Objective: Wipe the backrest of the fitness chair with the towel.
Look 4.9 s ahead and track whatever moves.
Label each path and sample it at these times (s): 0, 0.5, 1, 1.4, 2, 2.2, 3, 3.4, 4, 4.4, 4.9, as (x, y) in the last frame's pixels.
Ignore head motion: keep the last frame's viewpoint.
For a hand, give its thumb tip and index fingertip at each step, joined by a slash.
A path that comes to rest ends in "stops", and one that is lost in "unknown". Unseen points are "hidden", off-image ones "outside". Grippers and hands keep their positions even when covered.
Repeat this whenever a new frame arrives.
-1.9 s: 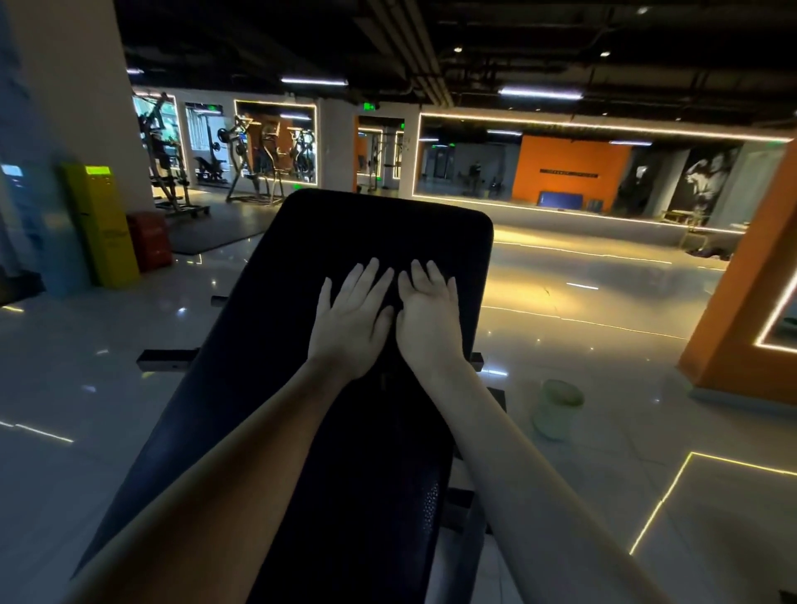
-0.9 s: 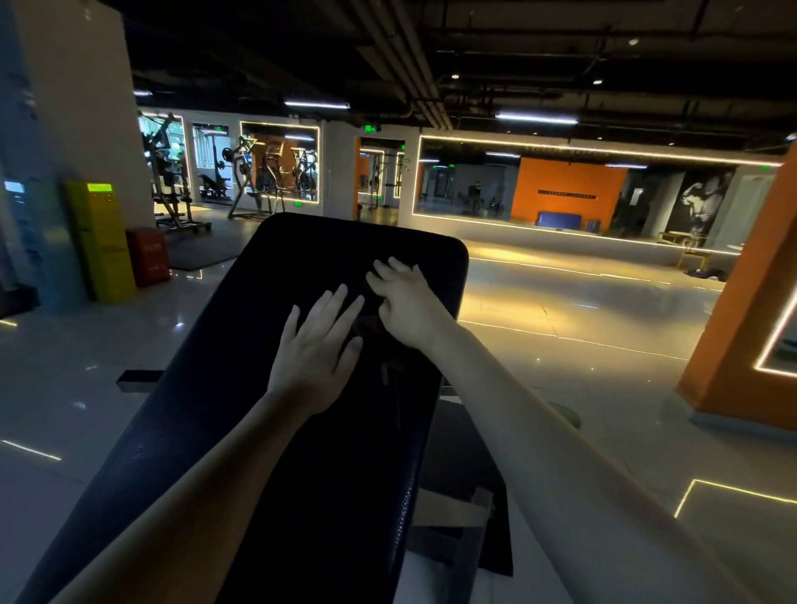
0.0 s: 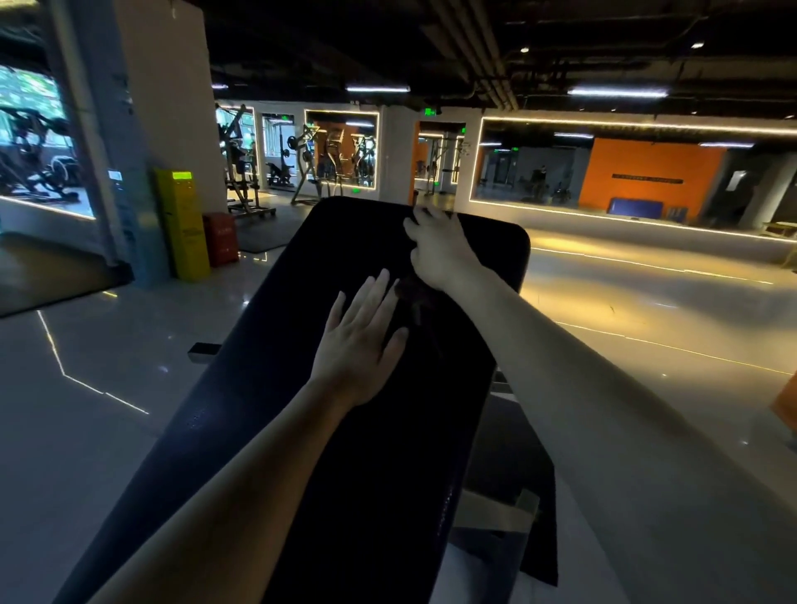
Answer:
dark towel: (426, 289) (487, 314) (464, 283) (494, 388) (392, 267) (475, 335) (346, 263) (528, 344) (353, 285) (423, 334) (474, 412)
left hand: (403, 328)/(396, 282) (419, 317)/(397, 269) (416, 313)/(394, 264) (411, 313)/(389, 265) (375, 297)/(322, 272) (374, 296)/(319, 274) (369, 295)/(319, 270) (357, 303)/(317, 275) (350, 304)/(299, 274) (336, 329)/(322, 290) (339, 353)/(313, 311)
right hand: (418, 244)/(409, 213) (485, 271)/(472, 235) (450, 242)/(438, 211) (450, 323)/(421, 287) (372, 227)/(351, 208) (426, 294)/(384, 274) (326, 235)/(305, 221) (478, 314)/(428, 295) (299, 256)/(271, 243) (398, 299)/(359, 286) (416, 414)/(386, 356)

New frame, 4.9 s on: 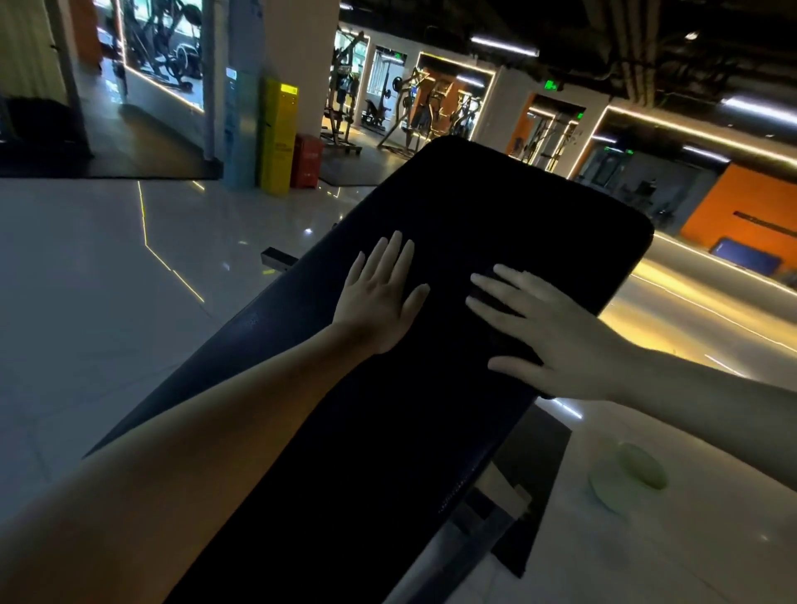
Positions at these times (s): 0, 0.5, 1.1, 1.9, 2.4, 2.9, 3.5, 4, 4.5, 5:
dark towel: (542, 380) (471, 285) (485, 328) (409, 277) (426, 345) (467, 427) (375, 309) (424, 485) (362, 311) (330, 424)
left hand: (423, 285)/(408, 240) (411, 276)/(367, 234) (386, 289)/(358, 245) (372, 285)/(325, 252) (349, 297)/(327, 255) (328, 344)/(309, 292) (323, 336)/(294, 289) (294, 329)/(268, 294) (296, 335)/(273, 293) (260, 383)/(243, 333)
right hand: (485, 362)/(468, 301) (408, 242)/(391, 220) (426, 291)/(399, 263) (348, 227)/(333, 211) (369, 292)/(349, 263) (391, 383)/(359, 363) (332, 251)/(317, 233) (369, 434)/(336, 417) (322, 255)/(310, 241) (284, 357)/(265, 329)

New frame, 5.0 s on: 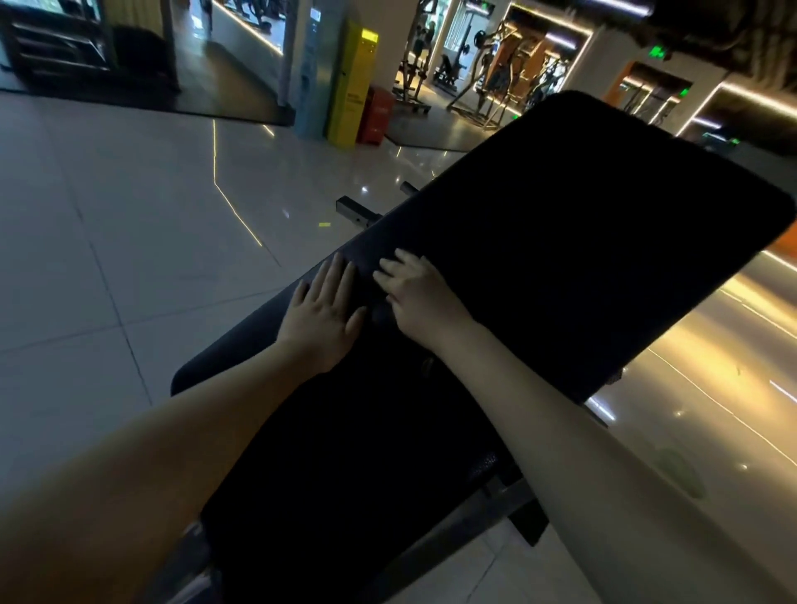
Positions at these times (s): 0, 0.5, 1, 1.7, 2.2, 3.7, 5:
dark towel: (421, 351) (480, 328) (421, 287) (463, 284) (336, 331) (278, 516) (452, 468)
left hand: (368, 304)/(351, 260) (334, 332)/(315, 288) (334, 333)/(316, 289) (310, 348)/(283, 305) (302, 359)/(262, 324) (179, 456)/(176, 415) (361, 385)/(364, 332)
right hand: (389, 286)/(373, 259) (455, 269)/(431, 244) (407, 233)/(401, 198) (454, 223)/(445, 197) (317, 287)/(305, 268) (231, 500)/(208, 502) (441, 389)/(425, 363)

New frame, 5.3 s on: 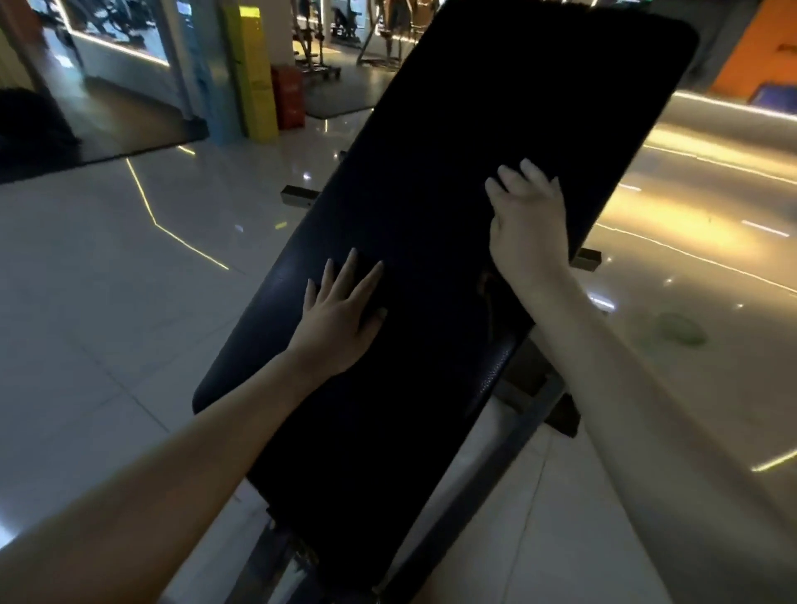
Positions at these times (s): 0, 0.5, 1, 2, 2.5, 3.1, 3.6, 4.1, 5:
dark towel: (502, 284) (472, 376) (610, 238) (643, 108) (586, 257) (621, 160) (593, 242) (617, 166) (619, 153)
left hand: (382, 308)/(379, 258) (467, 279)/(490, 228) (587, 195)/(615, 146) (635, 106)/(634, 58) stops
right hand: (504, 207)/(494, 175) (494, 322)/(495, 284) (637, 198)/(655, 163) (692, 47)/(681, 36) (604, 203)/(629, 169) (674, 95)/(675, 77) (616, 183)/(643, 151) (662, 106)/(664, 88) (671, 94)/(673, 80)

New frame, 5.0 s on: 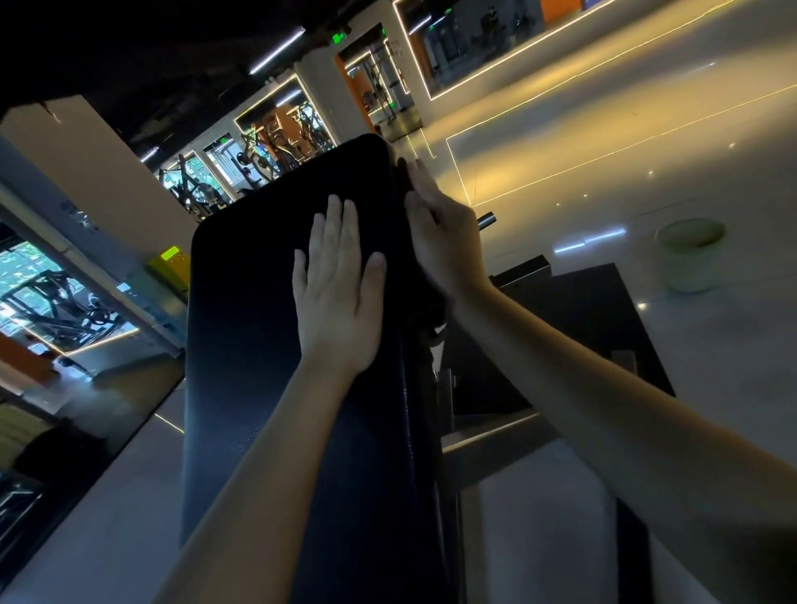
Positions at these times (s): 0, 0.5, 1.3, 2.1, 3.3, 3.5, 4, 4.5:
dark towel: (417, 268) (431, 439) (436, 536) (423, 372) (437, 501) (430, 430) (422, 360) (441, 593)
left hand: (374, 252)/(344, 196) (374, 252)/(343, 198) (375, 252)/(343, 196) (374, 253)/(343, 197) (373, 253)/(341, 197) (373, 252)/(342, 198) (374, 252)/(346, 201) (383, 419)/(356, 350)
right hand: (408, 198)/(409, 172) (415, 347)/(414, 297) (419, 442)/(426, 376) (412, 296)/(414, 247) (428, 489)/(428, 425) (413, 356)/(418, 301) (411, 285)/(413, 239) (430, 483)/(436, 417)

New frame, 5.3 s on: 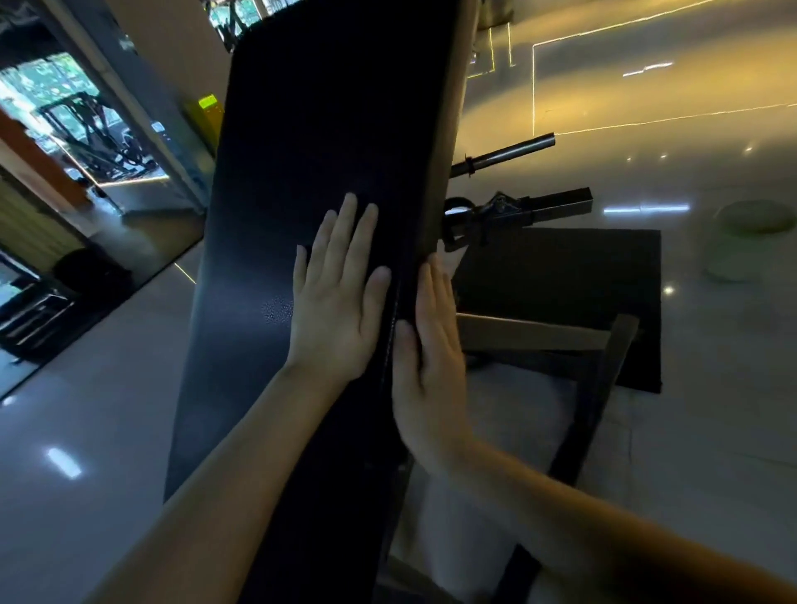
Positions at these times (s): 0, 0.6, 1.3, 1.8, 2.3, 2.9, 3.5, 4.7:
dark towel: (401, 399) (444, 259) (390, 427) (384, 439) (398, 400) (354, 551) (398, 405) (353, 570)
left hand: (379, 264)/(366, 207) (359, 335)/(354, 275) (353, 342)/(346, 286) stops
right hand: (401, 323)/(427, 271) (438, 187)/(442, 162) (401, 351)/(423, 303) (388, 373)/(411, 322) (402, 327)/(420, 280) (360, 486)/(395, 433) (387, 346)/(420, 299) (366, 504)/(398, 448)

